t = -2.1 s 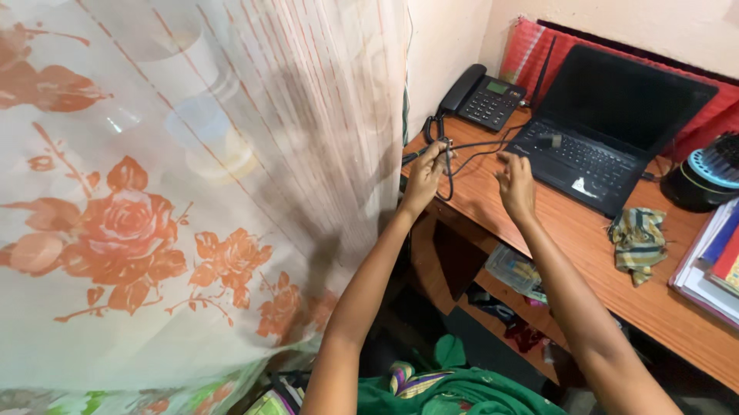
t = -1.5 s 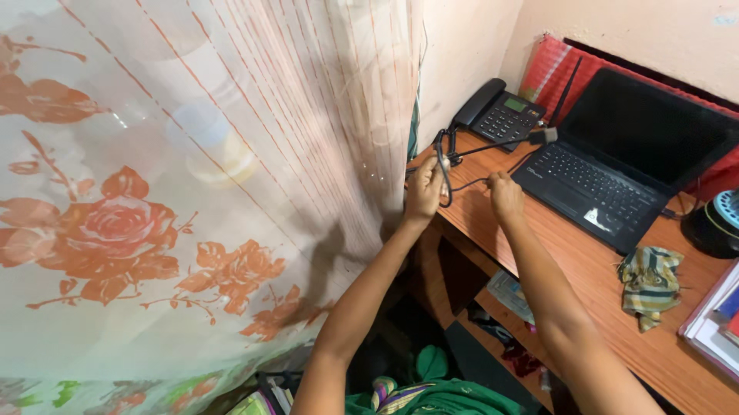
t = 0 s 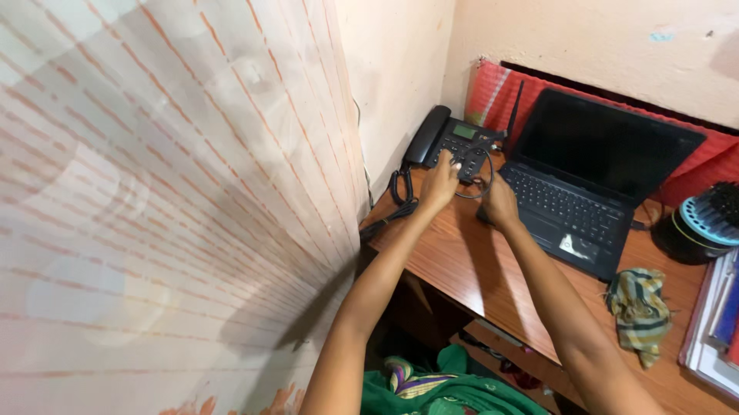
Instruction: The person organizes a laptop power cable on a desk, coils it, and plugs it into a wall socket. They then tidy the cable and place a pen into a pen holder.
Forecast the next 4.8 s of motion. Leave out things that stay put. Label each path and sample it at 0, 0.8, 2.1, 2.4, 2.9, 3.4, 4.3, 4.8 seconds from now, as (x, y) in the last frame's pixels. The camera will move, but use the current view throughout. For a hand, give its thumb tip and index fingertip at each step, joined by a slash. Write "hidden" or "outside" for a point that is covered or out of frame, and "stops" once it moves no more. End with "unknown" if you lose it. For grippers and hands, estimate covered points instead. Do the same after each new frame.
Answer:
long black cable with plug: (476, 194) (476, 187) (438, 152) (430, 153) (445, 125) (423, 112) (379, 135) (382, 140)
left hand: (457, 166)/(448, 160) (453, 153)/(452, 140) (467, 141)/(477, 126) (453, 153)/(460, 145) (460, 122)/(462, 112) (442, 99)/(443, 90) (383, 110)/(385, 100) (385, 125)/(385, 114)
right hand: (480, 183)/(475, 178) (464, 194)/(461, 184) (540, 70)/(523, 73) (641, 66)/(618, 63) (656, 75)/(636, 74) (541, 76)/(527, 75) (403, 111)/(387, 98) (403, 126)/(386, 117)

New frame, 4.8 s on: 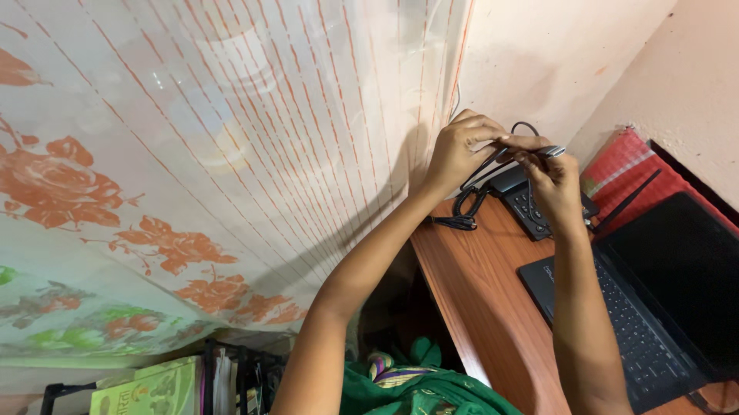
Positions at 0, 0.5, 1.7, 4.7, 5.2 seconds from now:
long black cable with plug: (491, 159) (481, 166) (446, 171) (517, 70) (496, 73)
sheer floral curtain: (225, 167) (226, 170) (191, 148) (121, 70) hidden
left hand: (502, 149)/(508, 139) (493, 146)/(500, 87) (468, 138)/(464, 124) outside unknown
right hand: (518, 158)/(508, 141) (506, 150)/(505, 143) (480, 111)/(480, 112) outside outside

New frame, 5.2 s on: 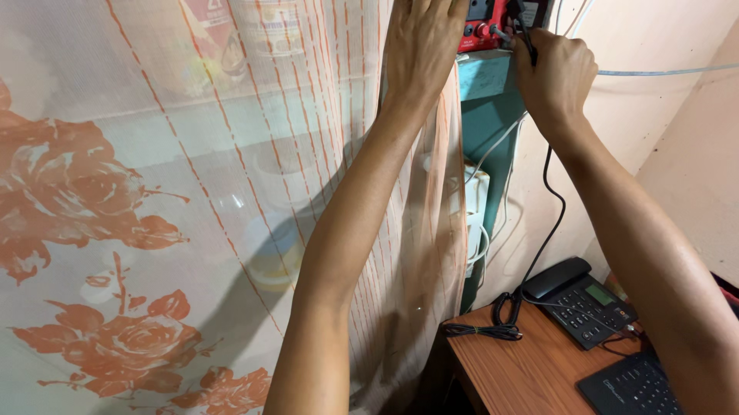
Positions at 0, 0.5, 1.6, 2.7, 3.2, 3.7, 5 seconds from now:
long black cable with plug: (562, 210) (570, 208) (592, 205) (585, 225) (581, 252) (553, 255) (636, 208)
sheer floral curtain: hidden hidden (227, 200) (219, 207) (191, 231) (128, 258) hidden
right hand: (521, 38)/(530, 57) (529, 27)/(523, 7) (534, 17)/outside (541, 42)/(527, 23) (523, 73)/(517, 47) (472, 79)/(466, 54) outside

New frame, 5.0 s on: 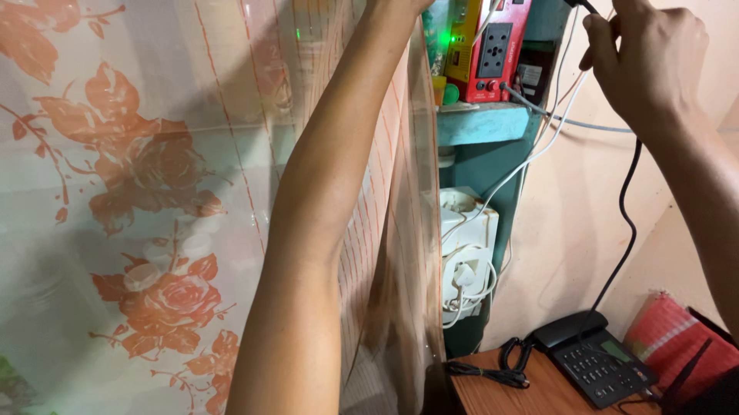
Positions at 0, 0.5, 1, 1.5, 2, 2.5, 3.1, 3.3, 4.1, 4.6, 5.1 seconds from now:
long black cable with plug: (633, 233) (622, 208) (624, 217) (655, 253) (703, 322) (623, 386) (634, 384) (632, 399) (585, 408) outside outside
sheer floral curtain: hidden hidden hidden (301, 180) (430, 292) stops
right hand: (593, 16)/(596, 2) outside (608, 8)/outside (668, 77)/(672, 58) outside outside outside outside outside outside outside

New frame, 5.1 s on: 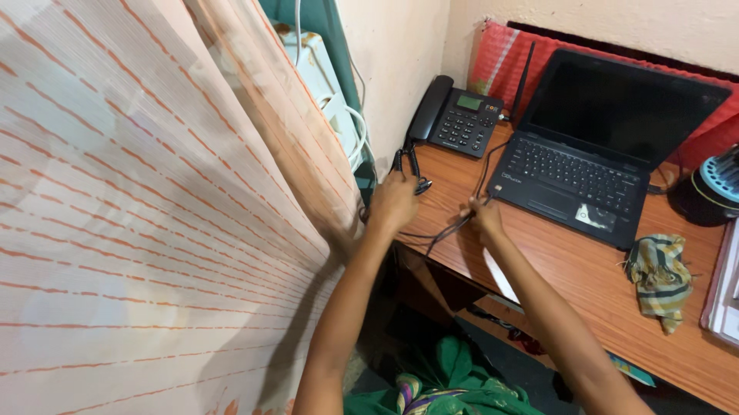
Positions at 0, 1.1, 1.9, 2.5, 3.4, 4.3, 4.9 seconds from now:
long black cable with plug: (416, 236) (424, 250) (388, 190) stops
bundled black cable: (413, 190) (405, 194) (423, 189) (395, 173) (443, 200) (644, 241) (660, 257)
checked cloth: (658, 278) (658, 278) (658, 278) (658, 278) (658, 278) (723, 281) (659, 292)
left hand: (407, 198)/(412, 184) (406, 197)/(405, 181) (429, 198)/(421, 182) (404, 189)/(393, 184) (447, 203)/(440, 200) (658, 241)/(646, 238) (676, 263)/(666, 260)
right hand: (471, 196)/(472, 203) (460, 206)/(471, 206) (433, 186)/(435, 183) (432, 180)/(425, 174) (459, 202)/(457, 198) (638, 285)/(659, 263) (619, 308)/(622, 293)

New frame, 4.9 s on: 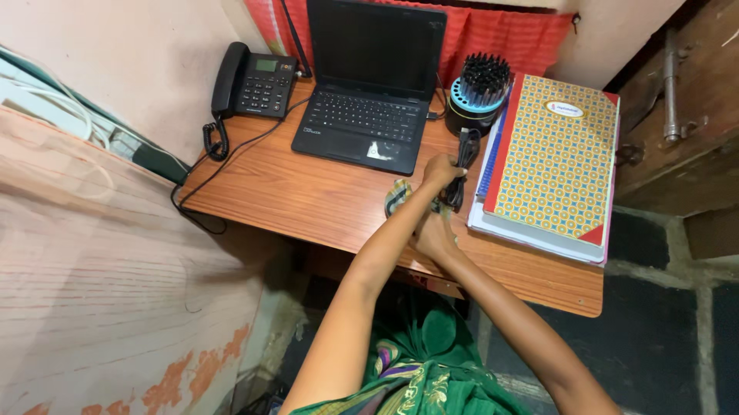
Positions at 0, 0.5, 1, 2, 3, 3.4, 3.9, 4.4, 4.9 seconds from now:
yellow rubber band: hidden hidden hidden hidden (478, 141) (477, 109) (467, 75) outside outside
left hand: (466, 171)/(461, 170) (430, 186)/(420, 193) (390, 242)/(377, 220) (379, 256)/(376, 251) (461, 144)/(455, 155) (463, 117)/(460, 119) (457, 72)/(454, 77) outside outside
right hand: (405, 229)/(407, 215) (401, 234)/(408, 210) (403, 239)/(414, 202) (423, 208)/(385, 205) (514, 123)/(497, 110) (494, 98)/(496, 67) (484, 51)/(485, 25) outside outside

